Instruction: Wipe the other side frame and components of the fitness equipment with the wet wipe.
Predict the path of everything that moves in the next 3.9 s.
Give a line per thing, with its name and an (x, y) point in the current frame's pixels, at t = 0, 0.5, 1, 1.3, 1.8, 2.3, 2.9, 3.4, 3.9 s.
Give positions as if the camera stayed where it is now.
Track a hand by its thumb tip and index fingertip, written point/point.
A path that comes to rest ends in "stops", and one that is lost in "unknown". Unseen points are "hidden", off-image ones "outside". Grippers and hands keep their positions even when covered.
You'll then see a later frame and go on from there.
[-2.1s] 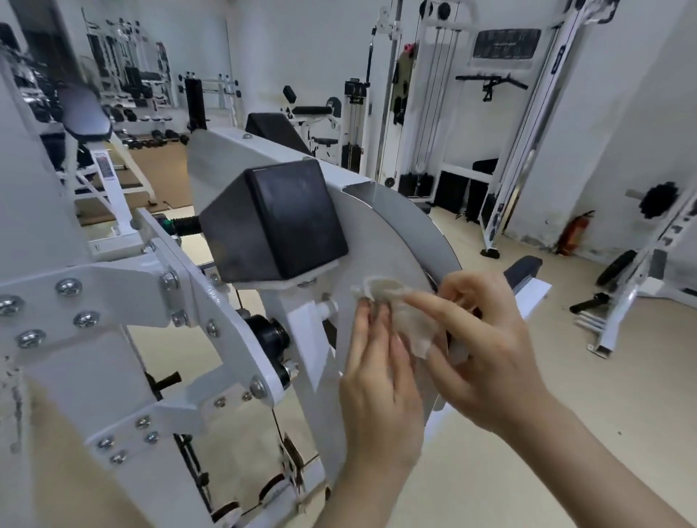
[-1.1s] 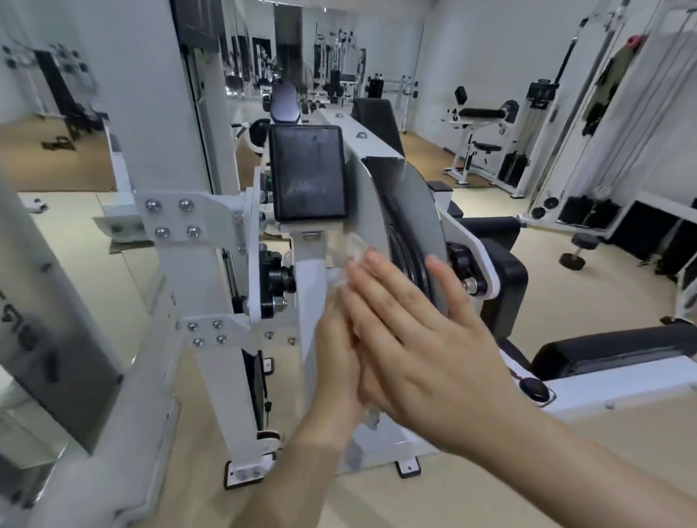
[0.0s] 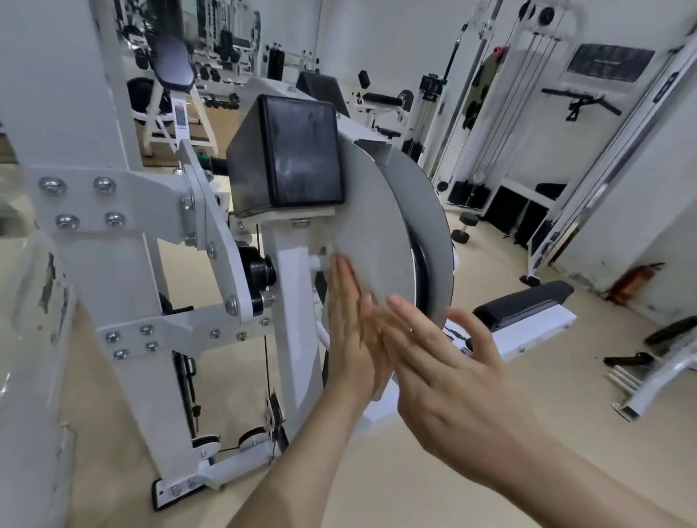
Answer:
white wet wipe: (330, 267) (338, 323) (397, 367) (473, 400) (521, 372) (454, 282) (384, 182) (381, 155) (343, 115)
left hand: (367, 294)/(342, 255) (407, 341)/(370, 296) (388, 381)/(390, 335) (477, 359)/(485, 358) (486, 378)/(503, 360) (449, 255)/(419, 199) (414, 154)/(403, 135) (437, 153)/(407, 137) (425, 160)/(392, 131)
right hand: (411, 373)/(394, 334) (451, 426)/(420, 393) (465, 369)/(467, 357) (487, 399)/(428, 391) (513, 385)/(527, 403) (494, 313)/(423, 270) (416, 160)/(366, 151) (394, 160)/(370, 136) (363, 133)/(350, 140)

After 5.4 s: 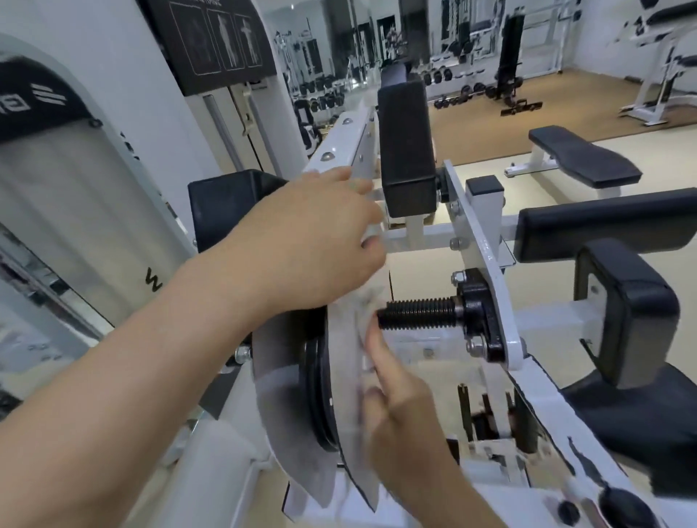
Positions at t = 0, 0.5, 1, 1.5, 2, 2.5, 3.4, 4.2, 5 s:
white wet wipe: (371, 308) (373, 355) (360, 372) (331, 412) (76, 450) (126, 246) (153, 162) outside (81, 29)
right hand: (373, 384)/(364, 309) (370, 399)/(368, 360) unknown

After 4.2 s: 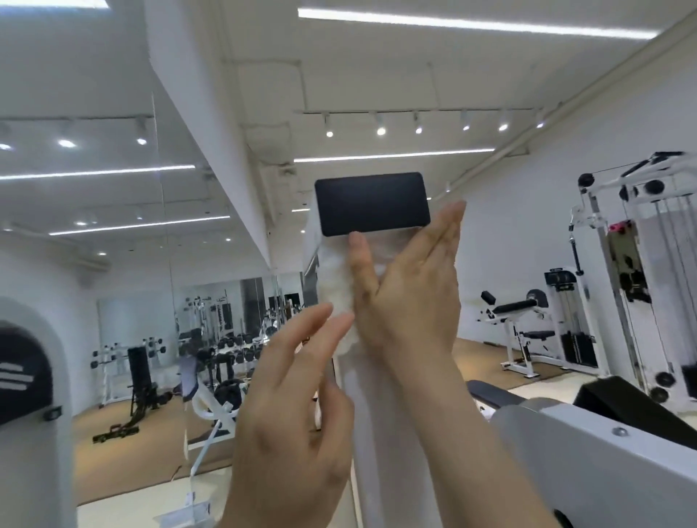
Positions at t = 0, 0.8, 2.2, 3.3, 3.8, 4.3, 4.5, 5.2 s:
white wet wipe: (365, 278) (376, 332) outside outside outside outside outside outside
left hand: (331, 374)/(353, 310) (358, 338)/(318, 288) outside outside outside outside outside outside
right hand: (354, 233)/(454, 197) (368, 357)/(403, 320) outside outside outside outside outside outside

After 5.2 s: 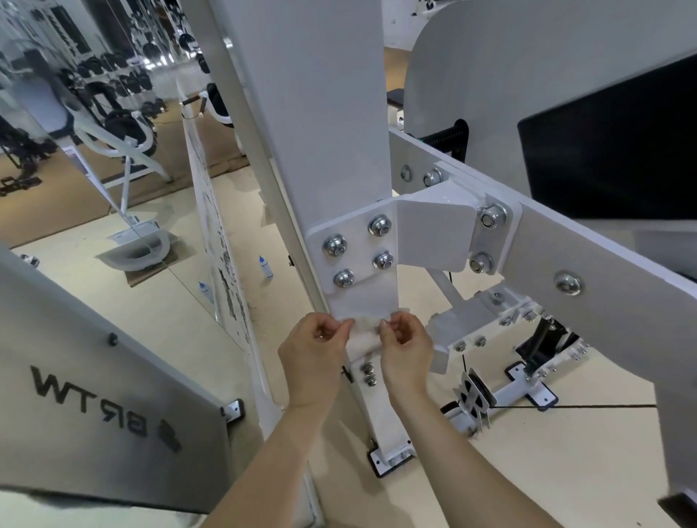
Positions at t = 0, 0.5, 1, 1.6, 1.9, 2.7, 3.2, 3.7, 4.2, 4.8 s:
white wet wipe: (365, 335) (373, 349) (387, 348) (442, 350) (431, 324) (394, 367) (382, 375) (368, 380) (385, 369) (378, 383)
left hand: (349, 319)/(342, 329) (360, 356)/(350, 366) (373, 382)/(377, 376) (423, 362)/(427, 354) (415, 367)/(423, 347) (359, 401)/(378, 384) (363, 397)/(376, 379) (369, 384)/(368, 380) (364, 398)/(368, 389) (367, 399)/(377, 387)
right hand: (383, 322)/(386, 319) (394, 342)/(391, 343) (400, 337)/(403, 346) (447, 346)/(440, 339) (431, 359)/(439, 328) (403, 378)/(392, 371) (392, 374)/(388, 366) (380, 375)/(375, 366) (372, 393)/(377, 366) (373, 393)/(368, 379)

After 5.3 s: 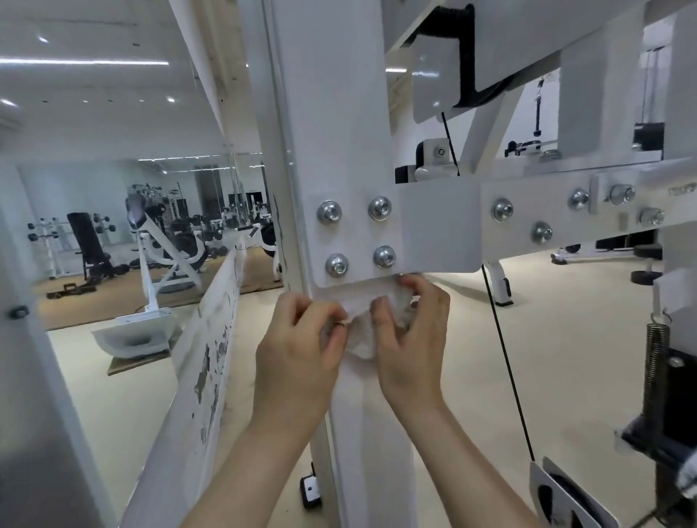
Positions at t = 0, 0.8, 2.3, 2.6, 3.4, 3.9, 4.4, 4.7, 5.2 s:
white wet wipe: (368, 316) (349, 318) (383, 488) outside outside outside outside outside outside
left hand: (339, 321)/(340, 312) (298, 305)/(294, 309) (372, 473)/(335, 478) outside/(341, 526) outside outside outside outside outside
right hand: (381, 297)/(395, 278) (390, 314)/(390, 284) (364, 506)/(410, 465) outside/(406, 502) outside outside outside outside outside

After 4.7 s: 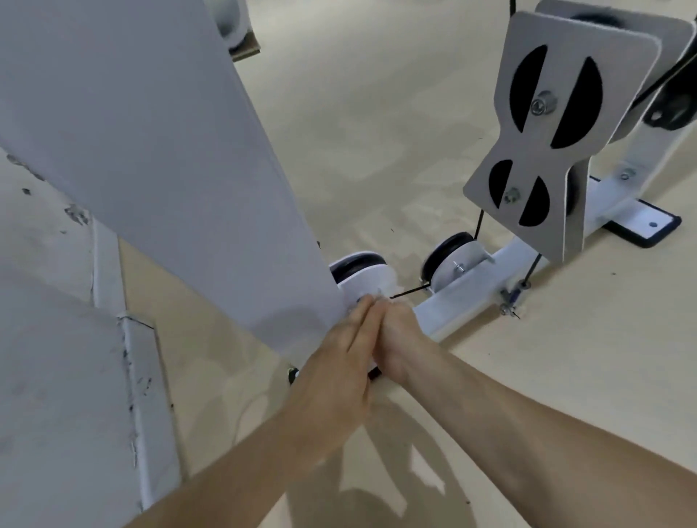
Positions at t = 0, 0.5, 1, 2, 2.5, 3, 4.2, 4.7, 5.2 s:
white wet wipe: (376, 298) (369, 310) (350, 338) (363, 342) (297, 352) (300, 373) (292, 370) (313, 381) (322, 408)
left hand: (357, 368)/(378, 297) (311, 384)/(349, 329) (337, 352)/(350, 314) (355, 375)/(373, 346) (290, 379)/(311, 363) (309, 383)/(301, 382) (312, 372)/(291, 350) (319, 379)/(312, 356) (323, 420)/(309, 376)
right hand: (364, 303)/(349, 310) (355, 315)/(358, 316) (350, 358)/(348, 364) (353, 359)/(348, 362) (301, 346)/(301, 338) (308, 381)/(305, 387) (313, 393)/(298, 400) (319, 418)/(299, 406) (320, 437)/(303, 405)

